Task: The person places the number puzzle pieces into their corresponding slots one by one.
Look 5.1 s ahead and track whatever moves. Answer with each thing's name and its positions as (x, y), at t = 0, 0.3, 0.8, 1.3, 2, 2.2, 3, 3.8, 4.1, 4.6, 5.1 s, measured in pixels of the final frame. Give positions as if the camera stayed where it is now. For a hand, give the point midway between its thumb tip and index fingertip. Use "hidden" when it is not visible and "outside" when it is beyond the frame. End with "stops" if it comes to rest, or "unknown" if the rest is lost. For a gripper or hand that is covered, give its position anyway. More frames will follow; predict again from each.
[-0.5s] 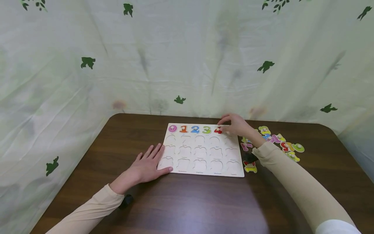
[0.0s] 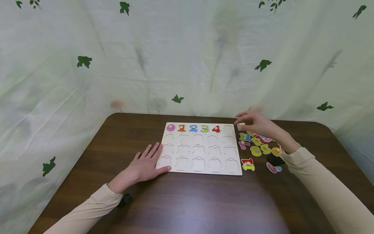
yellow number 5 puzzle piece: (265, 149) (265, 149) (265, 149) (265, 149) (249, 135) (240, 131) (227, 129) stops
right hand: (232, 127) (246, 129) (259, 143) (260, 150) (244, 135) (235, 131) (223, 130) (244, 129) (258, 131) (273, 149) (268, 151)

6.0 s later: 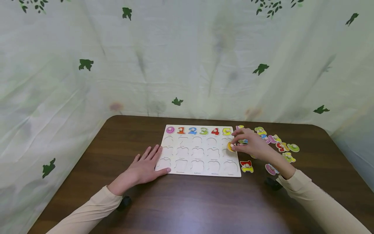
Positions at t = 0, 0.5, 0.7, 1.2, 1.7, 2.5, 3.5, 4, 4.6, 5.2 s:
orange number 6 puzzle piece: (231, 147) (204, 141) (195, 139) (174, 138) (167, 140) stops
right hand: (226, 148) (199, 142) (190, 140) (169, 137) (162, 140) (166, 134) (207, 131) (234, 134) (245, 141) (236, 146)

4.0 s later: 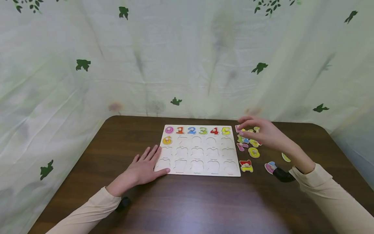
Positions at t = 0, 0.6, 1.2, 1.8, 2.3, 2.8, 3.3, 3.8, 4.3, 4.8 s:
pink number 7 puzzle piece: (242, 146) (242, 146) (242, 146) (243, 148) (233, 146) (208, 139) (186, 137) (182, 140) stops
right hand: (233, 133) (244, 140) (235, 145) (238, 148) (230, 146) (205, 138) (183, 137) (178, 140) (182, 137) (195, 134)

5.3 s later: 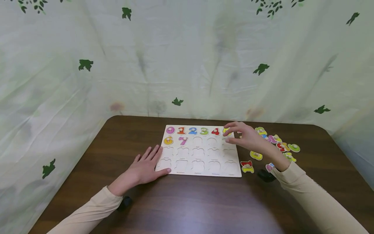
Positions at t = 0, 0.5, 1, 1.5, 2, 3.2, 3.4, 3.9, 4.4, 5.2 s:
yellow number 8 puzzle piece: (256, 155) (256, 155) (256, 154) (255, 155) (250, 152) (207, 139) (202, 139) (196, 141) stops
right hand: (219, 139) (241, 146) (252, 155) (251, 155) (245, 153) (203, 140) (198, 139) (192, 142) (192, 142) (217, 136)

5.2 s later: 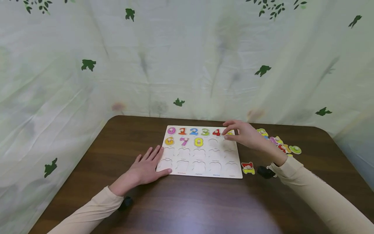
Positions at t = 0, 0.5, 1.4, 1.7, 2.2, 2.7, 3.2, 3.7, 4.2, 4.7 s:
green number 9 puzzle piece: (295, 150) (295, 150) (295, 150) (295, 150) (295, 148) (284, 141) (262, 136) (233, 141) (213, 143) (213, 142)
right hand: (218, 137) (244, 133) (282, 140) (290, 145) (290, 147) (275, 140) (252, 139) (226, 140) (209, 142) (208, 141)

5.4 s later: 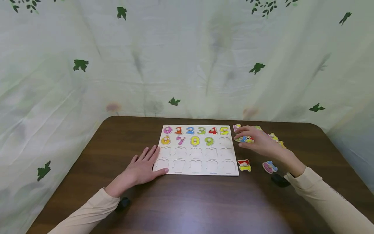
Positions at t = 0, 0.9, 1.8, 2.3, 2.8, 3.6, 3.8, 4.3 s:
blue and pink number 10 puzzle piece: (269, 167) (269, 167) (258, 157) (237, 144) (226, 141) stops
right hand: (232, 143) (265, 167) (252, 158) (231, 145) (221, 142) (232, 151) (237, 156) (239, 166)

